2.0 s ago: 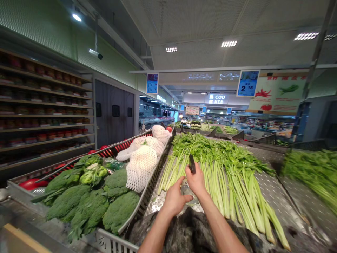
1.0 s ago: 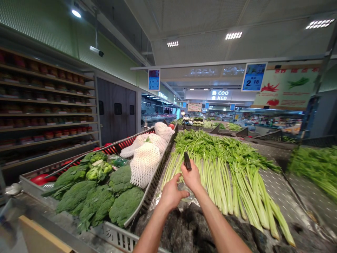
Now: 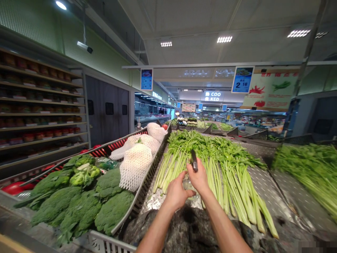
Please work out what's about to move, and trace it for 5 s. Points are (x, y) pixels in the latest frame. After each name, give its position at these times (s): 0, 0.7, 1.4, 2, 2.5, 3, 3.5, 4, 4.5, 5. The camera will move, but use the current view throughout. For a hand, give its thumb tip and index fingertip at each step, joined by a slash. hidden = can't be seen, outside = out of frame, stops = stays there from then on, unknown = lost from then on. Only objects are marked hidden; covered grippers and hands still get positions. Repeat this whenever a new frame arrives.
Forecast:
clear spray bottle with black nozzle: (192, 175) (206, 177) (218, 178) (237, 184) (243, 189) (252, 194) (258, 200) (256, 203) (246, 204) (232, 205)
left hand: (194, 194)/(187, 171) (209, 196)/(201, 173) (222, 198)/(214, 176) (242, 204)/(232, 180) (247, 210)/(236, 184) (257, 218)/(242, 189) (263, 226)/(245, 193) (259, 230)/(244, 197) (251, 231)/(237, 197) (234, 229)/(225, 197)
right hand: (189, 163)/(190, 159) (203, 165)/(203, 161) (217, 167)/(218, 162) (235, 171)/(236, 165) (240, 175)/(240, 170) (249, 180)/(249, 177) (255, 185)/(259, 179) (252, 188)/(257, 181) (242, 188)/(246, 181) (229, 189)/(232, 180)

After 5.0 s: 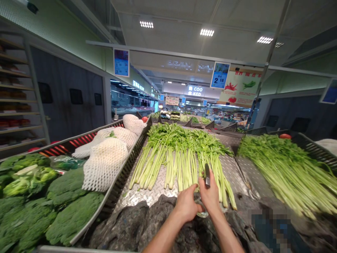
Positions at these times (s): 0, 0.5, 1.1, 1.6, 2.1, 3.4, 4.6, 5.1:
clear spray bottle with black nozzle: (203, 192) (189, 193) (179, 188) (171, 188) (162, 185) (145, 187) (158, 174) (161, 173)
left hand: (203, 212)/(198, 185) (188, 215)/(185, 187) (175, 206)/(171, 181) (168, 209)/(165, 182) (160, 204)/(158, 181) (144, 205)/(143, 183) (159, 191)/(154, 172) (164, 191)/(159, 171)
right hand: (201, 178)/(205, 169) (187, 179)/(192, 170) (178, 173)/(181, 166) (169, 173)/(174, 165) (161, 171)/(166, 163) (142, 174)/(147, 163) (156, 166)/(160, 157) (158, 165)/(162, 156)

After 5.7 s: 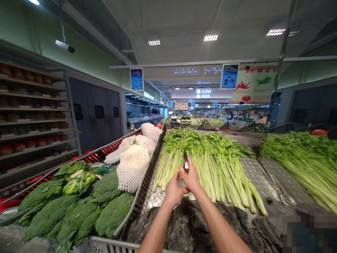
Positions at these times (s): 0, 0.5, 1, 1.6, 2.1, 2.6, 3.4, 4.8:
clear spray bottle with black nozzle: (184, 174) (188, 175) (193, 176) (193, 175) (196, 176) (204, 176) (213, 178) (220, 178)
left hand: (189, 189)/(182, 172) (193, 191)/(186, 173) (196, 192)/(189, 172) (198, 192)/(190, 173) (201, 193)/(193, 172) (208, 194)/(200, 172) (216, 195)/(206, 174) (224, 196)/(212, 174)
right hand: (181, 166)/(185, 157) (185, 167)/(187, 159) (190, 167)/(192, 160) (191, 167)/(192, 160) (194, 167)/(195, 159) (202, 166)/(203, 159) (210, 167)/(211, 160) (216, 168)/(219, 160)

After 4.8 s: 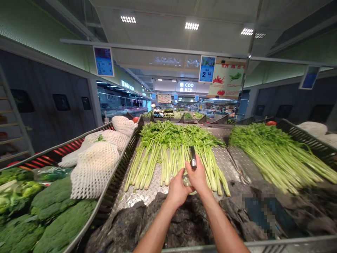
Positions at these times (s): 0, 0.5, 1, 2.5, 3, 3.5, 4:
clear spray bottle with black nozzle: (191, 171) (195, 172) (201, 171) (207, 174) (197, 173) (186, 171) (182, 170)
left hand: (194, 188)/(185, 167) (198, 188)/(189, 168) (204, 189)/(196, 168) (209, 191)/(200, 169) (199, 190)/(190, 168) (188, 188)/(180, 168) (183, 186)/(175, 167)
right hand: (188, 162)/(191, 153) (192, 161)/(196, 153) (199, 161)/(201, 154) (206, 161)/(209, 156) (195, 161)/(198, 154) (184, 159)/(187, 152) unknown

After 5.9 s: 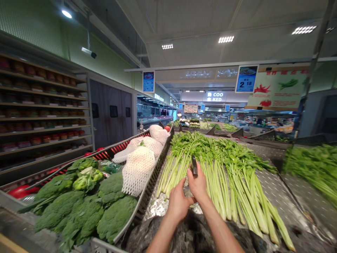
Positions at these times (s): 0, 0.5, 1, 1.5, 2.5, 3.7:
clear spray bottle with black nozzle: (192, 181) (186, 182) (194, 180) (203, 183) (222, 186) (251, 195)
left hand: (194, 199)/(186, 178) (189, 200)/(181, 178) (196, 198)/(188, 176) (207, 202)/(197, 178) (226, 207)/(214, 180) (255, 218)/(238, 187)
right hand: (190, 169)/(192, 161) (183, 170)/(185, 160) (191, 169)/(195, 159) (201, 170)/(204, 161) (220, 173)/(223, 164) (247, 178)/(250, 171)

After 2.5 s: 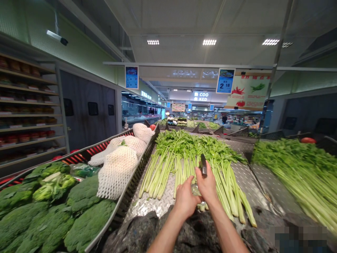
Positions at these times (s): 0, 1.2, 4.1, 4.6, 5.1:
clear spray bottle with black nozzle: (200, 180) (223, 186) (172, 185) (171, 182) (173, 190)
left hand: (202, 199)/(193, 176) (225, 206)/(214, 180) (178, 178)/(173, 168) (177, 174)/(173, 166) (178, 180)/(174, 172)
right hand: (198, 168)/(201, 160) (220, 171)/(223, 165) (180, 182)/(174, 182) unknown

